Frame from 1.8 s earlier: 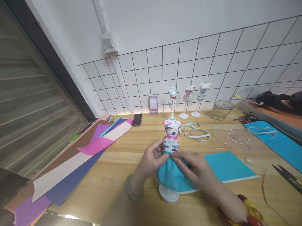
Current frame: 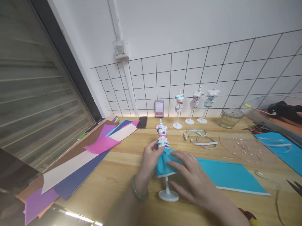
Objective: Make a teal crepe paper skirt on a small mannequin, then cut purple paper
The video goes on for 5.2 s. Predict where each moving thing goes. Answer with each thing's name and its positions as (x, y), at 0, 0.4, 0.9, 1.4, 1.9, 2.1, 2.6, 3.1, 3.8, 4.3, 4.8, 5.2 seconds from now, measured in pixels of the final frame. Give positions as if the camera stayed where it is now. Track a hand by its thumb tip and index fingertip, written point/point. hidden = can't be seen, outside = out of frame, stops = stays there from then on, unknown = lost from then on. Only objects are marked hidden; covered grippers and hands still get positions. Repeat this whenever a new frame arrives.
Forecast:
small painted mannequin on white stand: (164, 143) (164, 142) (170, 145) (173, 147) (174, 148) (174, 147) (175, 148) (175, 149) (176, 148) (177, 149) (178, 150) (175, 150)
teal crepe paper strip with white edge: (209, 172) (205, 171) (218, 175) (216, 175) (219, 177) (218, 176) (217, 177) (217, 177) (216, 176) (217, 177) (203, 189) (200, 188)
left hand: (166, 146)/(165, 141) (166, 146)/(166, 142) (170, 150)/(166, 138) (173, 154)/(170, 139) (176, 157)/(171, 139) (176, 158)/(171, 139) (176, 158)/(171, 140) (177, 159)/(172, 140) (178, 161)/(172, 140) (178, 161)/(173, 140) (179, 162)/(174, 141) (178, 159)/(173, 143)
right hand: (175, 177)/(169, 164) (173, 179)/(174, 186) (185, 161)/(181, 153) (179, 160)/(182, 165) (182, 160)/(182, 164) (181, 159)/(182, 163) (180, 160)/(180, 163) (182, 164)/(178, 163) (181, 163)/(178, 161) (181, 160)/(183, 159) (181, 157)/(187, 155) (180, 158)/(184, 156)

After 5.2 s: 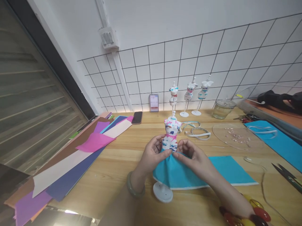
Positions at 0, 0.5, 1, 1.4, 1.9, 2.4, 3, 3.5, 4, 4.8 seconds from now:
small painted mannequin on white stand: (170, 144) (157, 137) (157, 136) (164, 140) (168, 142) stops
teal crepe paper strip with white edge: (194, 179) (199, 161) (196, 159) (184, 167) (185, 171) (186, 169) (188, 175) (189, 177) (188, 175) (193, 179)
left hand: (172, 152)/(167, 136) (161, 140)/(155, 134) (160, 139)/(155, 134) (167, 146)/(162, 134) (170, 149)/(166, 136) (171, 152)/(165, 134) (170, 153)/(164, 133) (170, 153)/(164, 133) (170, 153)/(164, 133) (172, 155)/(167, 133)
right hand: (175, 151)/(178, 149) (174, 165)/(165, 161) (169, 173)/(167, 179) (180, 149)/(176, 144) (173, 151)/(178, 155) (177, 151)/(176, 155) (175, 155)/(178, 154) (174, 156)/(179, 163) (176, 154)/(176, 157) (174, 155)/(176, 156)

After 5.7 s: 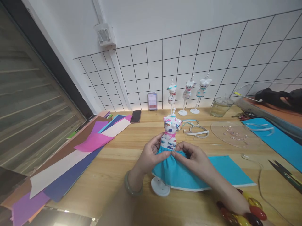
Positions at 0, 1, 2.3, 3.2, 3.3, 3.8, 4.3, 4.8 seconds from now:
small painted mannequin on white stand: (168, 143) (152, 134) (162, 144) (167, 142) (167, 142) (166, 143) (162, 143) (156, 140)
teal crepe paper strip with white edge: (191, 178) (182, 147) (172, 158) (178, 167) (178, 167) (176, 168) (175, 166) (174, 164)
left hand: (171, 154)/(167, 133) (157, 138)/(154, 134) (167, 152)/(167, 140) (169, 152)/(165, 133) (170, 154)/(166, 133) (169, 154)/(165, 134) (163, 153)/(162, 134) (156, 149)/(157, 132)
right hand: (173, 153)/(176, 154) (171, 168)/(161, 157) (175, 151)/(170, 143) (172, 153)/(174, 151) (172, 153)/(174, 151) (172, 156)/(175, 153) (174, 154)/(169, 152) (177, 150)/(173, 152)

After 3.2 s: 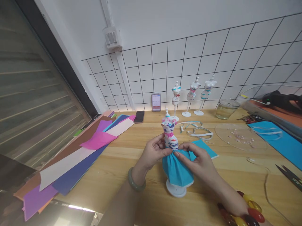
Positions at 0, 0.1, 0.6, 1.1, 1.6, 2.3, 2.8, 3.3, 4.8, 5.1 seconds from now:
small painted mannequin on white stand: (171, 142) (171, 142) (171, 143) (166, 142) (161, 139) (169, 143) stops
teal crepe paper strip with white edge: (182, 166) (182, 166) (180, 168) (179, 166) (178, 163) (190, 176) (192, 183) (193, 183) (189, 177) (190, 179)
left hand: (173, 152)/(169, 133) (174, 153)/(170, 133) (173, 154)/(169, 134) (168, 152)/(167, 134) (160, 148)/(162, 132) (171, 152)/(169, 136) (171, 153)/(169, 136) (171, 154)/(169, 135) (169, 154)/(167, 137) (169, 153)/(166, 136)
right hand: (176, 153)/(178, 151) (176, 153)/(178, 151) (176, 155)/(179, 153) (178, 154)/(173, 152) (181, 151)/(177, 152) (176, 157)/(173, 155) (176, 158)/(177, 164) (176, 156)/(176, 164) (175, 156)/(177, 164) (175, 158)/(180, 166)

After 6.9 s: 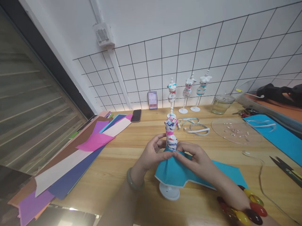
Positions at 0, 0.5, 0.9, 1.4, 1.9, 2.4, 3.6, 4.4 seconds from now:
small painted mannequin on white stand: (171, 143) (170, 142) (170, 141) (168, 139) (169, 140) (171, 141) (158, 134) (166, 138)
teal crepe paper strip with white edge: (188, 173) (187, 174) (187, 175) (187, 171) (187, 172) (187, 171) (173, 150) (184, 167)
left hand: (173, 155)/(169, 134) (171, 153)/(168, 135) (171, 151)/(166, 132) (170, 149)/(164, 131) (170, 151)/(164, 132) (171, 151)/(166, 133) (161, 138)/(156, 132) (166, 146)/(164, 132)
right hand: (174, 153)/(180, 160) (174, 153)/(178, 159) (174, 152)/(180, 160) (175, 152)/(173, 153) (175, 152)/(174, 152) (175, 151)/(177, 151) (170, 164)/(159, 160) (177, 144)/(173, 147)

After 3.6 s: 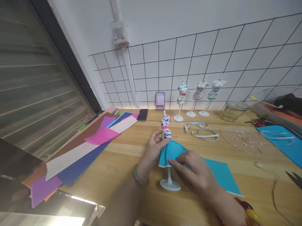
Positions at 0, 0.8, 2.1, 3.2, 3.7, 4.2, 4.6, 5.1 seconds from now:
small painted mannequin on white stand: (167, 134) (175, 139) (179, 141) (178, 141) (180, 141) (179, 141) (172, 136) (177, 141)
teal crepe paper strip with white edge: (182, 152) (193, 171) (194, 174) (195, 175) (195, 174) (195, 175) (190, 167) (191, 172)
left hand: (170, 139)/(164, 133) (175, 147)/(173, 133) (178, 151)/(175, 133) (178, 151)/(174, 133) (180, 153)/(176, 134) (180, 151)/(175, 135) (174, 143)/(166, 132) (177, 149)/(172, 136)
right hand: (178, 166)/(168, 160) (186, 147)/(182, 149) (181, 152)/(184, 157) (183, 152)/(183, 152) (184, 151)/(185, 151) (182, 151)/(184, 151) (184, 148)/(182, 144) (183, 149)/(182, 151)

